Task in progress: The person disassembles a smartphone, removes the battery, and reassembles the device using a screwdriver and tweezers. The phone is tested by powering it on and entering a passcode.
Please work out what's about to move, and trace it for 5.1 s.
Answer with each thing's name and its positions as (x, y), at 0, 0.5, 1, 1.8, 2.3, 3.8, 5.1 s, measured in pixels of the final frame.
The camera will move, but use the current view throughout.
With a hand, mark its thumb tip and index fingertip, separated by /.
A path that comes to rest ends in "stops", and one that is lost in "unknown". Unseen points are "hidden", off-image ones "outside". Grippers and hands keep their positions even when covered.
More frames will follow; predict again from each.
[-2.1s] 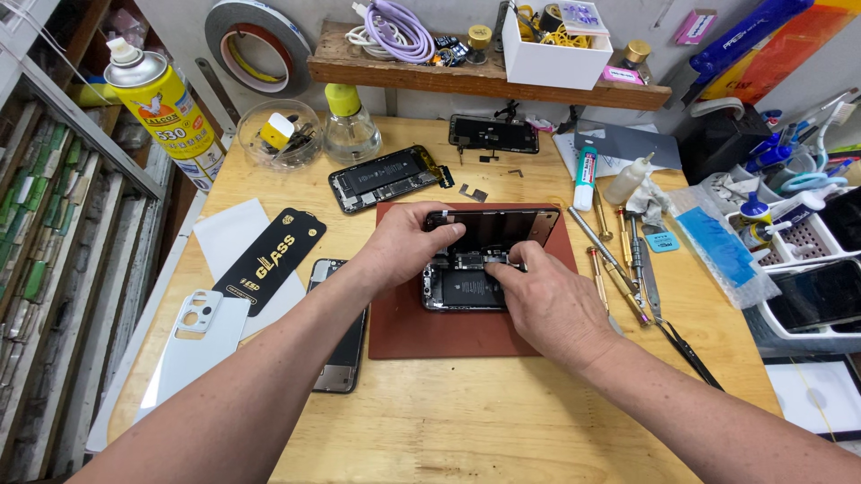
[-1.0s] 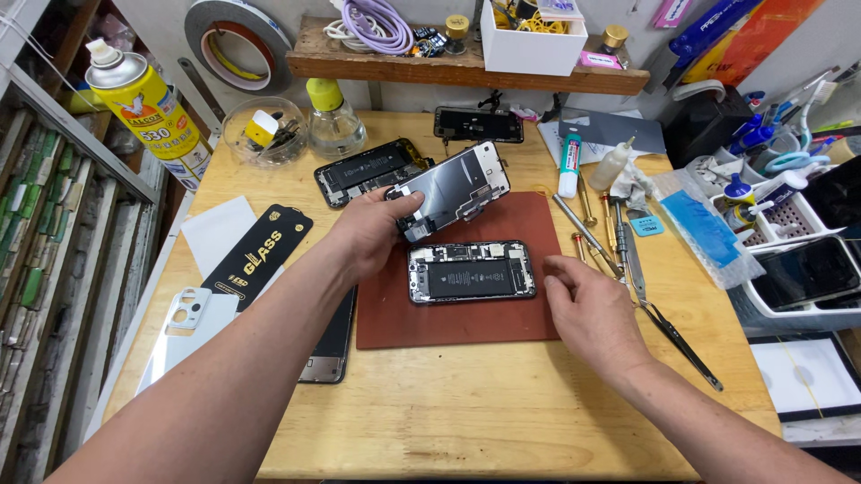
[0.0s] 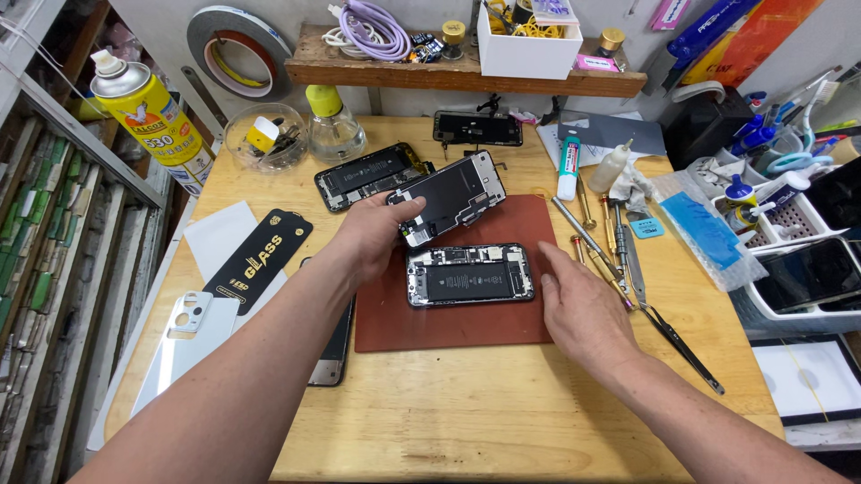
black smartphone display panel: (447, 198) (448, 199) (448, 198) (449, 198) (448, 199) (461, 203) (474, 222)
left hand: (422, 200)/(426, 198) (425, 199)/(428, 198) (424, 200)/(428, 199) (422, 199)/(427, 196) (423, 199)/(428, 198) (432, 205)/(437, 204) (441, 229)/(446, 230)
right hand: (546, 276)/(545, 245) (547, 280)/(537, 252) (545, 279)/(534, 256) (545, 279)/(536, 256) (545, 279)/(535, 256) (540, 274)/(537, 243) (495, 279)/(477, 264)

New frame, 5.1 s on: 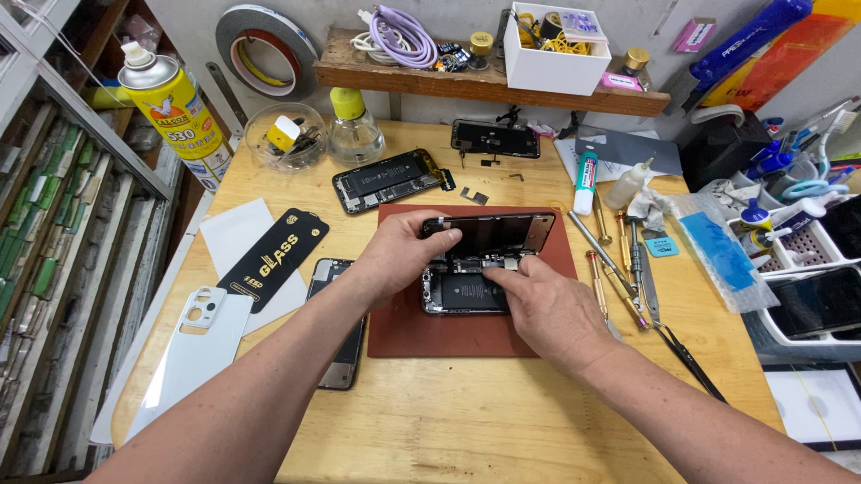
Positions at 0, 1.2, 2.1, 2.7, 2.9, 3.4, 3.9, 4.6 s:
left hand: (457, 237)/(461, 239) (458, 231)/(462, 232) (457, 230)/(462, 233) (457, 232)/(463, 232) (460, 230)/(462, 233) (461, 238)/(461, 237) (459, 244)/(464, 234) (458, 257)/(462, 238)

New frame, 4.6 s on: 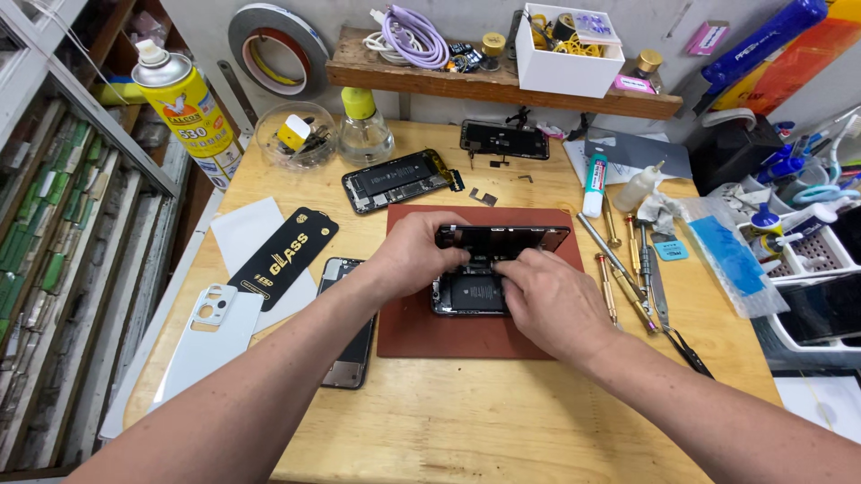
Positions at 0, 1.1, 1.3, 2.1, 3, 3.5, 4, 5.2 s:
left hand: (466, 260)/(470, 240) (460, 276)/(456, 186) (460, 277)/(455, 180) (455, 274)/(458, 193) (458, 268)/(458, 198) (458, 267)/(462, 201) (458, 266)/(462, 204) (463, 265)/(465, 209)
right hand: (509, 285)/(500, 272) (494, 297)/(484, 278) (494, 298)/(482, 275) (501, 293)/(491, 273) (497, 293)/(485, 278) (495, 295)/(482, 277) (498, 292)/(486, 276) (496, 295)/(491, 270)

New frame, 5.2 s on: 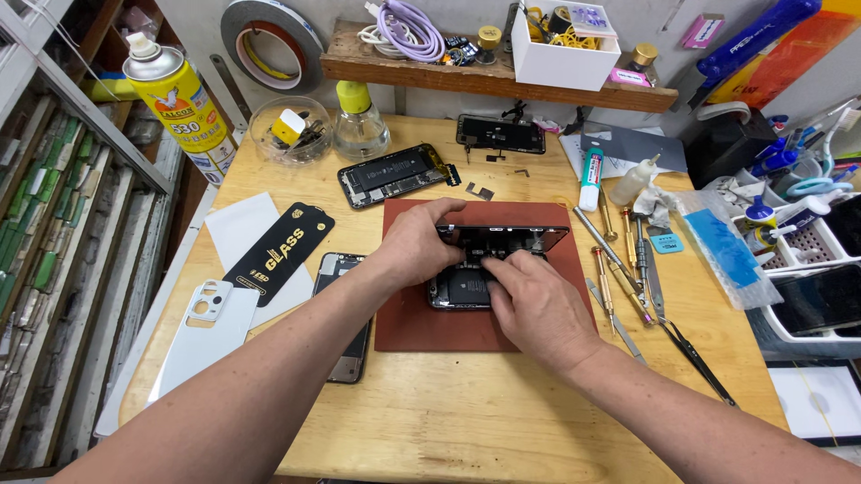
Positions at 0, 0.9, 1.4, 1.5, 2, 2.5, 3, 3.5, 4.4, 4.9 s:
black smartphone display panel: (502, 238) (501, 240) (501, 240) (499, 237) (499, 239) (496, 230) (493, 227) (493, 227) (475, 282) (497, 236)
smartphone body with battery: (480, 282) (480, 282) (480, 282) (480, 282) (480, 282) (480, 282) (480, 282) (480, 282) (478, 292) (500, 248)
left hand: (459, 259)/(460, 204) (458, 263)/(462, 210) (470, 255)/(467, 220) (471, 249)/(467, 219) (478, 218)/(464, 224) (474, 204)/(458, 214) (469, 197)/(451, 215) (471, 197)/(454, 214) (460, 321)/(466, 247) (395, 210)/(434, 222)
right hand: (492, 289)/(488, 264) (492, 288)/(482, 273) (486, 285)/(483, 275) (487, 282)/(488, 265) (514, 288)/(503, 269) (516, 282)/(510, 271) (511, 281)/(502, 266) (511, 285)/(498, 274) (499, 321)/(477, 243) (492, 281)/(532, 193)

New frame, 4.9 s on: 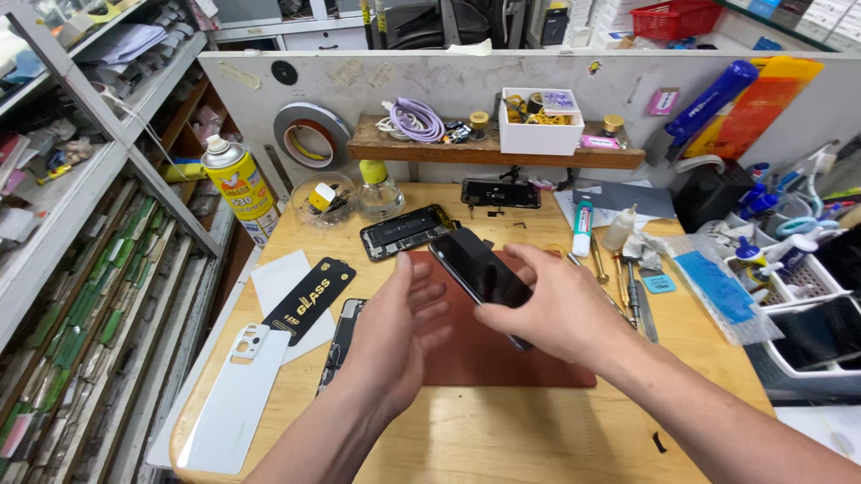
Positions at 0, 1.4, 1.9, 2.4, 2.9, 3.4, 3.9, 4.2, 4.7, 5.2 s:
black smartphone display panel: (482, 276) (498, 276) (500, 274) (499, 273) (499, 273) (497, 272) (498, 274) stops
smartphone body with battery: (479, 282) (497, 283) (499, 281) (499, 279) (499, 278) (496, 276) (497, 279) stops
left hand: (398, 258)/(432, 268) (437, 232)/(539, 260) (433, 233)/(545, 261) (436, 229)/(543, 261) (437, 224)/(548, 256) (437, 218)/(555, 261) (432, 227)/(549, 261) (433, 230)/(546, 266) stops
right hand: (478, 312)/(510, 240) (537, 251)/(524, 225) (539, 250)/(525, 224) (538, 249)/(523, 223) (536, 246)/(520, 224) (532, 237)/(518, 222) (530, 257)/(520, 225) (525, 259)/(518, 225) (531, 263)/(523, 225) (528, 253)/(523, 224)

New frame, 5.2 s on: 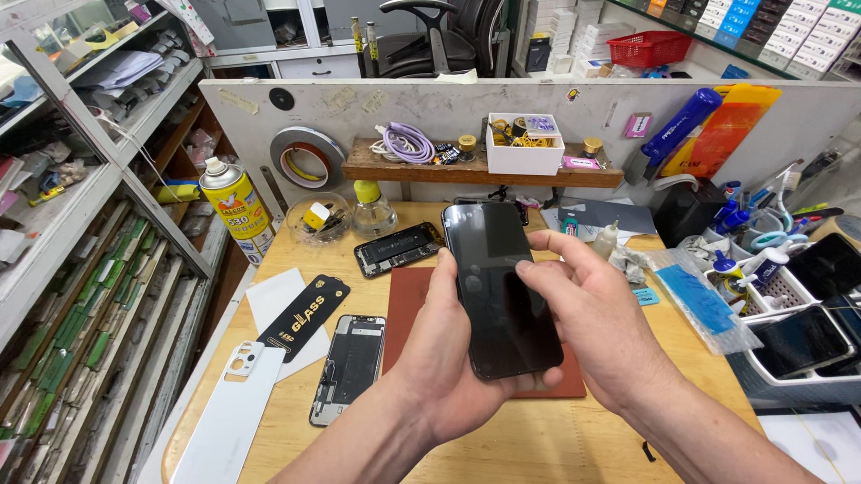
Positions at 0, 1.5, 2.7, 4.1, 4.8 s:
black smartphone display panel: (502, 290) (504, 287) (537, 271) (566, 273) (564, 277)
smartphone body with battery: (502, 294) (502, 291) (511, 271) (491, 273) (490, 278)
left hand: (439, 249)/(541, 281) (449, 248)/(547, 273) (527, 269)/(510, 235) (451, 250)/(515, 263) (451, 253)/(514, 267)
right hand: (527, 267)/(523, 241) (523, 270)/(518, 240) (555, 294)/(523, 233) (599, 259)/(547, 258) (598, 264)/(551, 261)

